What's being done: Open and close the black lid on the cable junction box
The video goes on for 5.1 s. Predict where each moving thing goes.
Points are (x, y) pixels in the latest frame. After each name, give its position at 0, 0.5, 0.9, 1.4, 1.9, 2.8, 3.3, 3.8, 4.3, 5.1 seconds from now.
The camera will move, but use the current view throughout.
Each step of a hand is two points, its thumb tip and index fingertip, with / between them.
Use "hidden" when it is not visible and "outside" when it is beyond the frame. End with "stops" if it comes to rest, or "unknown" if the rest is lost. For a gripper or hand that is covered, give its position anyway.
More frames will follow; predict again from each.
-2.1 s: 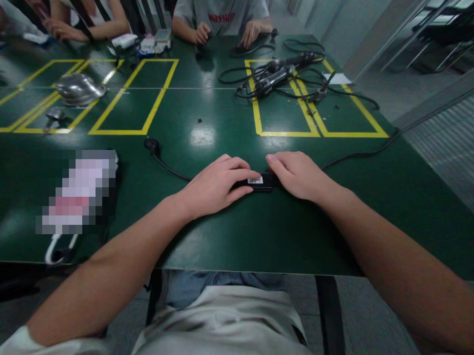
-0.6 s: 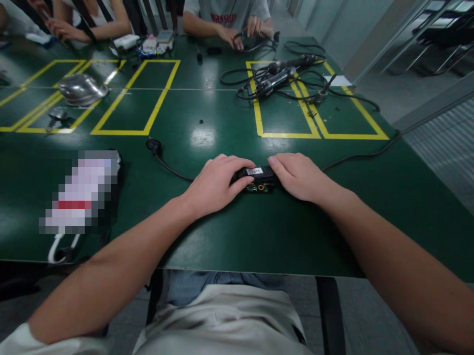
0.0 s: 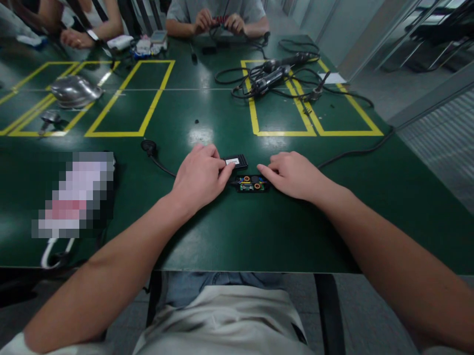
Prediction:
black lid with white label: (232, 163) (232, 162) (233, 163) (253, 181) (249, 166) (235, 163) (234, 163) (250, 165) (253, 181) (232, 161)
left hand: (232, 164)/(223, 177) (236, 169)/(222, 183) (232, 167)/(235, 160) (249, 191)/(256, 180) (242, 175)/(247, 159) (231, 170)/(217, 185) (231, 172)/(219, 182) (242, 174)/(244, 152) (246, 190)/(251, 176) (225, 162)/(224, 159)
right hand: (253, 168)/(271, 184) (254, 168)/(274, 185) (255, 160)/(272, 179) (271, 143)/(271, 165) (270, 141)/(271, 174) (257, 161)/(275, 184) (256, 162)/(271, 182) (261, 153)/(271, 178) (261, 156)/(270, 178) (257, 161)/(271, 181)

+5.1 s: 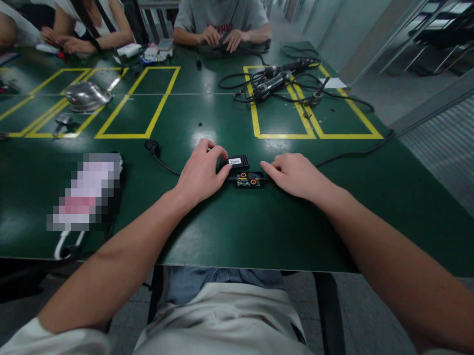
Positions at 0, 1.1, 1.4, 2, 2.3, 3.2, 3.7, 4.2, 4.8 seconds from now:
black lid with white label: (234, 163) (233, 162) (234, 162) (231, 163) (252, 170) (249, 177) (250, 178) (250, 170) (229, 158)
left hand: (227, 164)/(226, 161) (230, 165)/(218, 180) (230, 165)/(217, 181) (228, 168)/(229, 159) (245, 177)/(251, 164) (243, 187)/(250, 174) (241, 186)/(248, 173) (243, 178)/(251, 165) (223, 160)/(227, 156)

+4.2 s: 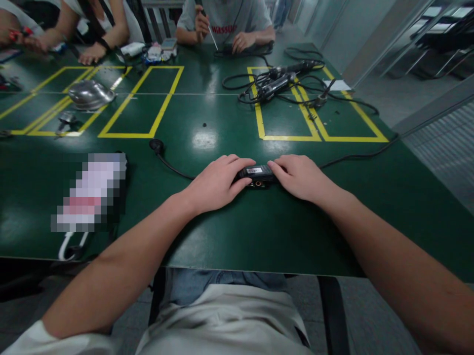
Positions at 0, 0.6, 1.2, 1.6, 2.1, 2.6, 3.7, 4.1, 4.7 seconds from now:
black lid with white label: (255, 172) (233, 159) (233, 159) (236, 161) (255, 180) (253, 178) (236, 163) (236, 162) (249, 165)
left hand: (248, 179)/(255, 166) (227, 161)/(230, 157) (235, 168)/(223, 182) (230, 169)/(234, 157) (249, 188)/(256, 179) (245, 186)/(252, 177) (236, 171)/(222, 185) (235, 171)/(226, 180) (244, 174)/(249, 165)
right hand: (266, 164)/(271, 179) (266, 165)/(273, 180) (262, 168)/(282, 182) (264, 161)/(277, 180) (264, 158)/(271, 175) (264, 157)/(272, 176) (260, 169)/(275, 185) (260, 169)/(276, 185) (265, 156)/(268, 175)

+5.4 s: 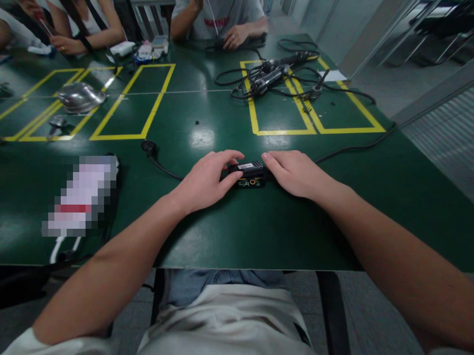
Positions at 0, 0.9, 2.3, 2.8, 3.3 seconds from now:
black lid with white label: (246, 168) (231, 161) (247, 176) (247, 176) (250, 169)
left hand: (238, 173)/(243, 161) (230, 164)/(216, 182) (241, 185)/(247, 176) (241, 185)/(248, 176) (245, 179)/(251, 169)
right hand: (258, 156)/(265, 174) (254, 164)/(272, 181) (257, 159)/(268, 176) stops

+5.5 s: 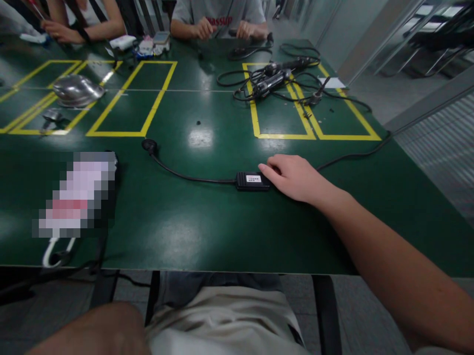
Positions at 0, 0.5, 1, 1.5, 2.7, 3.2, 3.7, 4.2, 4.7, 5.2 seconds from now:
black lid with white label: (253, 180) (253, 180) (252, 180) (252, 180) (236, 161) (234, 161) (254, 180) stops

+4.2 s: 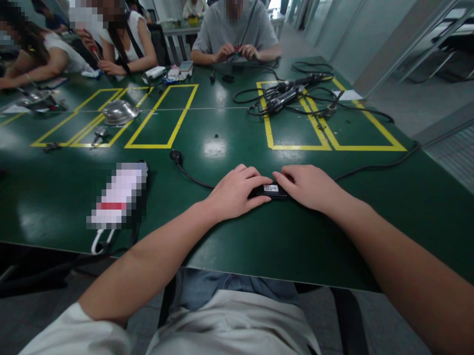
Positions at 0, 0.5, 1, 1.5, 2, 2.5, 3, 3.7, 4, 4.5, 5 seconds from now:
black lid with white label: (270, 189) (269, 190) (270, 188) (269, 188) (269, 189) (270, 189) (270, 188) (262, 174) (255, 174) stops
left hand: (269, 198)/(271, 184) (269, 199)/(268, 184) (269, 196)/(267, 183) (268, 197)/(266, 185) (267, 198)/(266, 184) (267, 198)/(265, 184) (268, 197)/(266, 184) (258, 178)/(257, 170) (251, 178)/(251, 170) (252, 178)/(236, 190) (252, 175)/(238, 190)
right hand: (272, 175)/(285, 188) (272, 176)/(278, 188) (271, 176)/(279, 188) (263, 189)/(267, 189) (263, 192)/(265, 188) (263, 192)/(264, 188) (263, 190)/(264, 188) (272, 172)/(273, 180) (274, 173)/(286, 190) (274, 177)/(292, 195) (273, 175)/(292, 193)

